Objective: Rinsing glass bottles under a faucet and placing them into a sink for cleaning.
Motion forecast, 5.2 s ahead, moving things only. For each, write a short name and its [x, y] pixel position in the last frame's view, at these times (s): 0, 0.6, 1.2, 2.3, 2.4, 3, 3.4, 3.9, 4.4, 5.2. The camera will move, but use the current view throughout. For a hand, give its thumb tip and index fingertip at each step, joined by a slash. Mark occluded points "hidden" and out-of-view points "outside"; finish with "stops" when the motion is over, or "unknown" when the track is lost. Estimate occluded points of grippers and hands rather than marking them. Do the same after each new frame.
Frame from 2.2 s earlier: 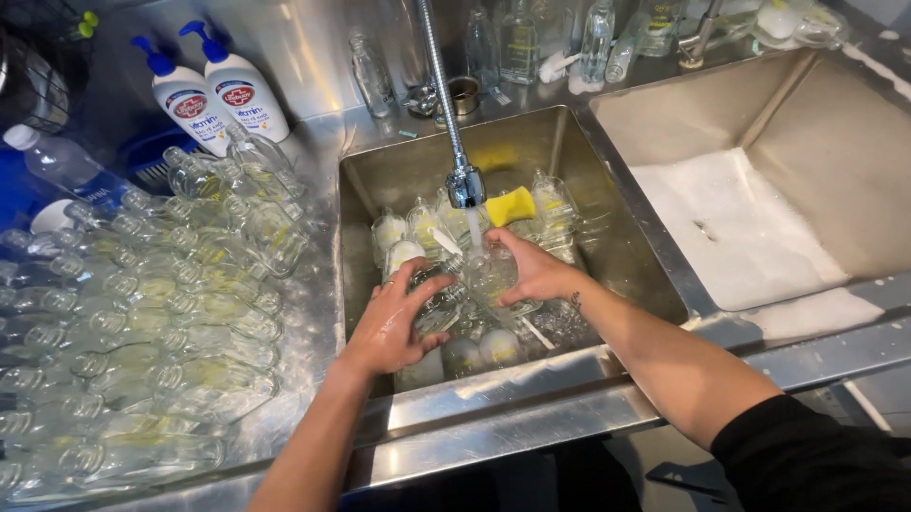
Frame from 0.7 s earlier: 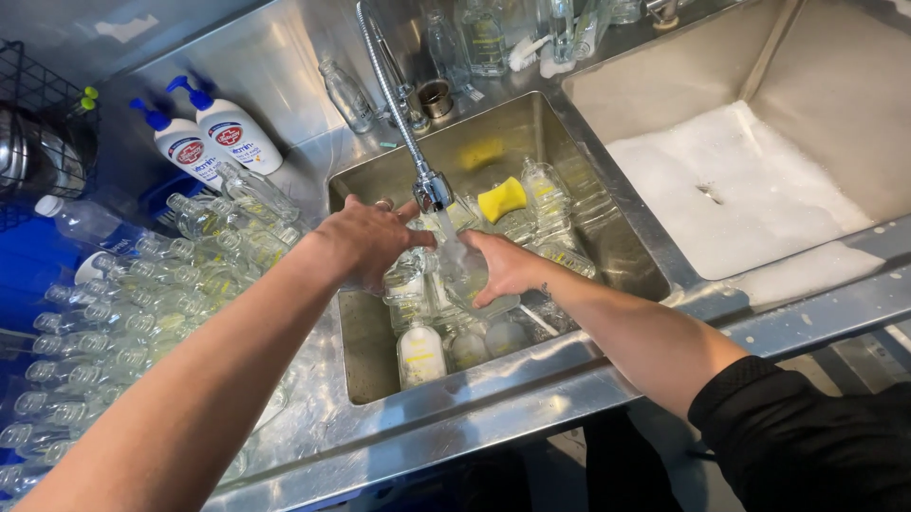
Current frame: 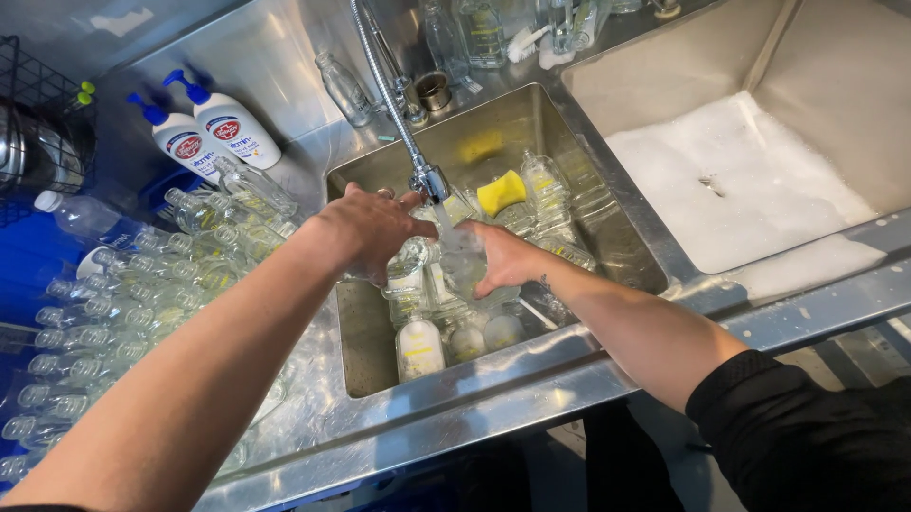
clear glass bottle with yellow print: [401, 253] [397, 248] [395, 246] [393, 239] [394, 239] [401, 237] [357, 270] [282, 277] [274, 265] [265, 271]
left hand: [374, 281]/[441, 237] [369, 278]/[434, 238] [368, 272]/[432, 237] [383, 273]/[438, 243] [385, 273]/[440, 247] [393, 271]/[439, 239] [341, 301]/[390, 270] [322, 292]/[240, 246] [313, 286]/[241, 245] [307, 324]/[305, 309]
right hand: [475, 297]/[456, 240] [477, 303]/[454, 242] [477, 297]/[456, 237] [481, 299]/[459, 240] [480, 299]/[458, 240] [481, 303]/[462, 241] [487, 303]/[465, 241] [492, 290]/[470, 230] stops

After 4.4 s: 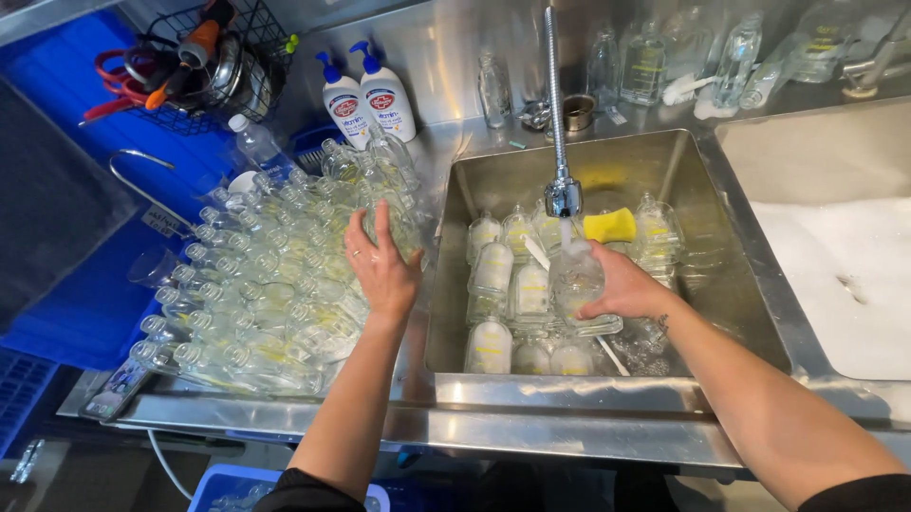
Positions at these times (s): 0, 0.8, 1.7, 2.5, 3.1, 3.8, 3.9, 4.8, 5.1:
clear glass bottle with yellow print: [394, 228] [385, 231] [379, 244] stops
clear glass bottle with yellow print: [582, 287] [581, 290] [575, 284] [562, 269] [559, 266] [565, 268] stops
left hand: [419, 257]/[380, 201] [409, 289]/[407, 275] [589, 326]/[555, 245] [583, 298]/[555, 237] [585, 299]/[554, 236] [583, 307]/[558, 237] [584, 306]/[557, 237] [586, 300]/[559, 242] [591, 306]/[565, 242]
right hand: [579, 320]/[572, 255] [580, 321]/[573, 256] [569, 311]/[567, 260] [553, 281]/[581, 254] [545, 281]/[583, 256] [555, 296]/[582, 251] [555, 295]/[585, 257] [554, 277]/[579, 254] [595, 222]/[604, 228]

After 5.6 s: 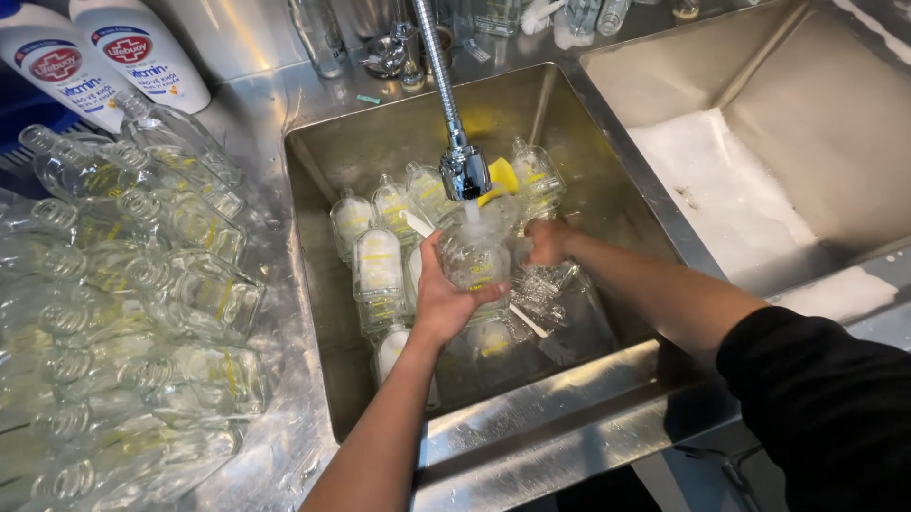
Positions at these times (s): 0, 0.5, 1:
left hand: [511, 287]/[454, 231] [501, 278]/[443, 225] [498, 273]/[441, 219]
right hand: [522, 267]/[524, 237] [523, 288]/[534, 270] [539, 166]/[554, 182]

